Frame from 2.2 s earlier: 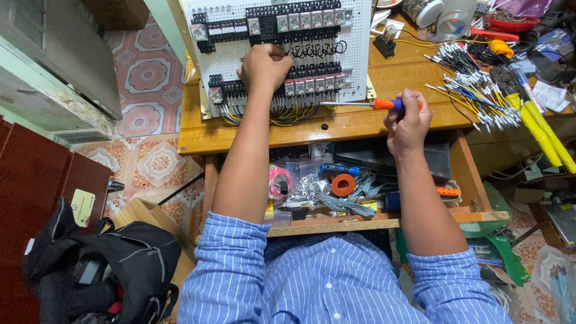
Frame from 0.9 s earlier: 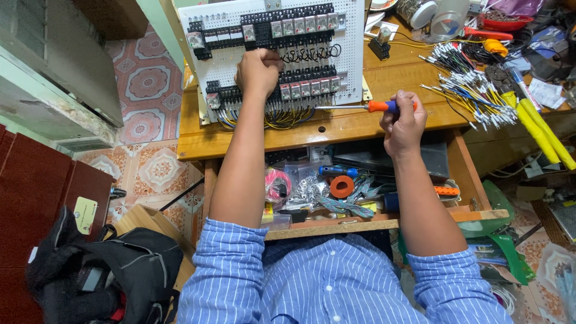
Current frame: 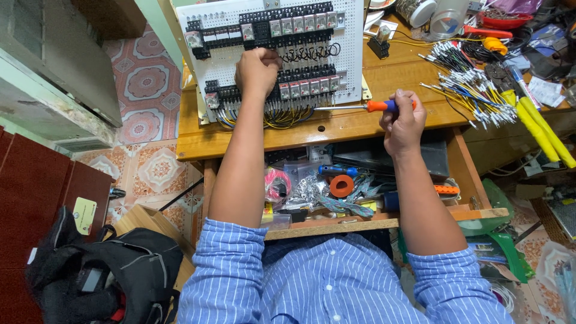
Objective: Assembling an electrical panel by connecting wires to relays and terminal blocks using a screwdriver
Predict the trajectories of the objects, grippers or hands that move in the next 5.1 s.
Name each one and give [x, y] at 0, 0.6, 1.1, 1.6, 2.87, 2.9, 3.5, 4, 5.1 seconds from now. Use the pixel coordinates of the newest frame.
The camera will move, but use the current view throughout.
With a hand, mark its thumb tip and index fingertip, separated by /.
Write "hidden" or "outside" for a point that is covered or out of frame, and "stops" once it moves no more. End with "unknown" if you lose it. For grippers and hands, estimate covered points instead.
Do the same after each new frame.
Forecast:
orange and blue screwdriver: [369, 106] [369, 107] [388, 110] [493, 50] [525, 33] [524, 30] [389, 88] [377, 100] [349, 116]
short black wire with white ends: hidden hidden hidden hidden hidden hidden [345, 97] [337, 110] [322, 114]
left hand: [278, 62]/[280, 58] [281, 64]/[281, 60] [281, 64]/[280, 57] [278, 65]/[282, 60] [283, 61]/[280, 60] [284, 59]/[280, 60] [323, 103]/[333, 101] [322, 130]/[331, 125] [327, 129]/[327, 114]
right hand: [399, 91]/[397, 101] [400, 91]/[399, 100] [419, 83]/[407, 96] [483, 59]/[495, 64] [508, 37]/[524, 51] [508, 36]/[522, 50] [357, 94]/[356, 87] [352, 93]/[354, 87] [329, 117]/[329, 109]

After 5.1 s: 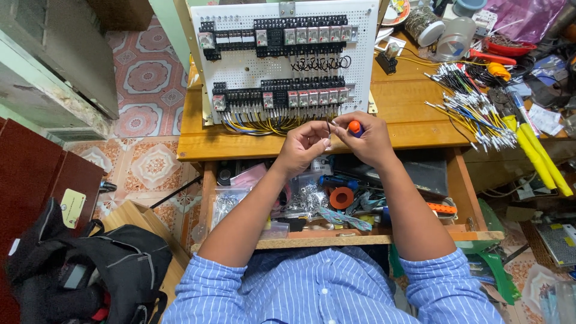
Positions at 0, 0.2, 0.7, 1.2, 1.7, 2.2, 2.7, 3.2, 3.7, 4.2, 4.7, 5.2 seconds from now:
short black wire with white ends: [328, 125] [326, 127] [325, 131] [329, 131] [328, 134] [329, 135] [332, 138] [331, 135] [330, 133] [332, 137] [330, 131] [328, 136]
left hand: [332, 141]/[334, 126] [327, 136]/[328, 127] [323, 136]/[326, 129] [324, 136]/[329, 129] [329, 138]/[334, 134] [326, 133]/[327, 127] [331, 136]/[337, 135] [328, 133]/[333, 136] stops
right hand: [335, 129]/[335, 121] [331, 134]/[328, 130] [332, 130]/[332, 132] [336, 126]/[339, 133] [329, 133]/[335, 139] [334, 136]/[335, 136] [333, 133]/[334, 132] [338, 128]/[337, 126] [339, 128]/[337, 126] [339, 132]/[338, 132] [333, 137]/[331, 134] [334, 134]/[332, 133]

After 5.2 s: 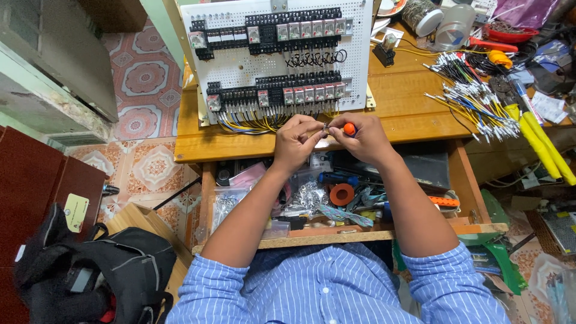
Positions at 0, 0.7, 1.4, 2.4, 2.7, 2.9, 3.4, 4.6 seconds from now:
orange and blue screwdriver: [350, 131] [352, 127] [357, 122] [356, 123] [356, 122] [355, 123] [358, 114] [295, 62]
short black wire with white ends: [325, 131] [322, 126] [274, 62] [280, 64] stops
left hand: [322, 130]/[324, 122] [321, 125]/[319, 124] [266, 62]/[271, 73] [274, 68]/[274, 71] [273, 69]/[273, 73] [276, 67]/[276, 71] [277, 69]/[280, 69] [281, 68]/[280, 71]
right hand: [331, 130]/[329, 128] [332, 124]/[331, 119] [337, 118]/[341, 121] [337, 120]/[342, 123] [336, 119]/[341, 125] [336, 120]/[341, 125] [349, 118]/[342, 111] [287, 67]/[292, 60]

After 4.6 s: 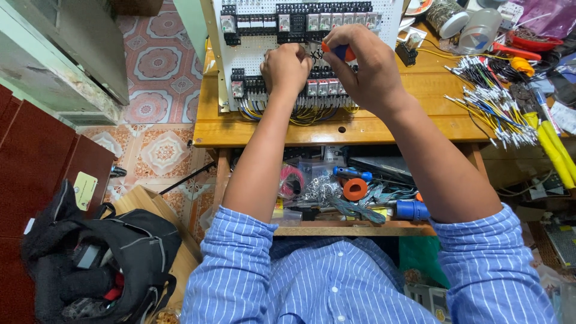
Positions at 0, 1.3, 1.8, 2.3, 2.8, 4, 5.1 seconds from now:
orange and blue screwdriver: [335, 50] hidden hidden hidden hidden hidden [322, 38]
right hand: [326, 53]/[332, 47] [305, 44]/[297, 25] [312, 41]/[297, 25] [310, 34]/[302, 23] [321, 40]/[305, 29] [306, 39]/[310, 40] [312, 35]/[317, 38]

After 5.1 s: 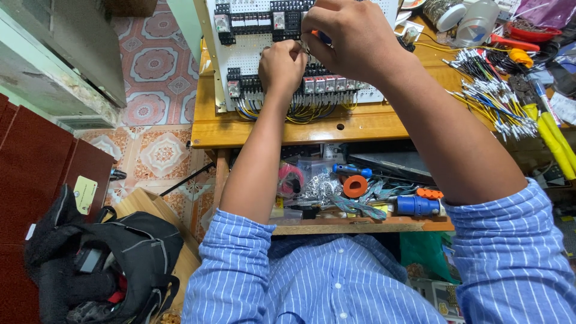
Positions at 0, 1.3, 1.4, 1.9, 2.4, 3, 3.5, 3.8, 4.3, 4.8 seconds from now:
orange and blue screwdriver: [317, 35] [316, 35] [316, 35] [314, 36] [311, 37] [315, 35] [315, 39] [325, 56] outside [386, 319]
left hand: [301, 52]/[304, 56] [303, 46]/[304, 51] [304, 44]/[305, 52] [287, 59]/[302, 50] [301, 47]/[302, 50] [304, 44]/[302, 58] [302, 45]/[303, 56] [299, 51]/[302, 55] [306, 49]/[304, 55] [295, 52]/[302, 55]
right hand: [307, 33]/[312, 35] [308, 33]/[311, 29] [308, 33]/[313, 30] [292, 46]/[306, 23] [303, 40]/[317, 23] [311, 34]/[324, 22] [316, 36]/[326, 28] [315, 48]/[328, 48] [457, 323]/[503, 322] [434, 322]/[463, 313]

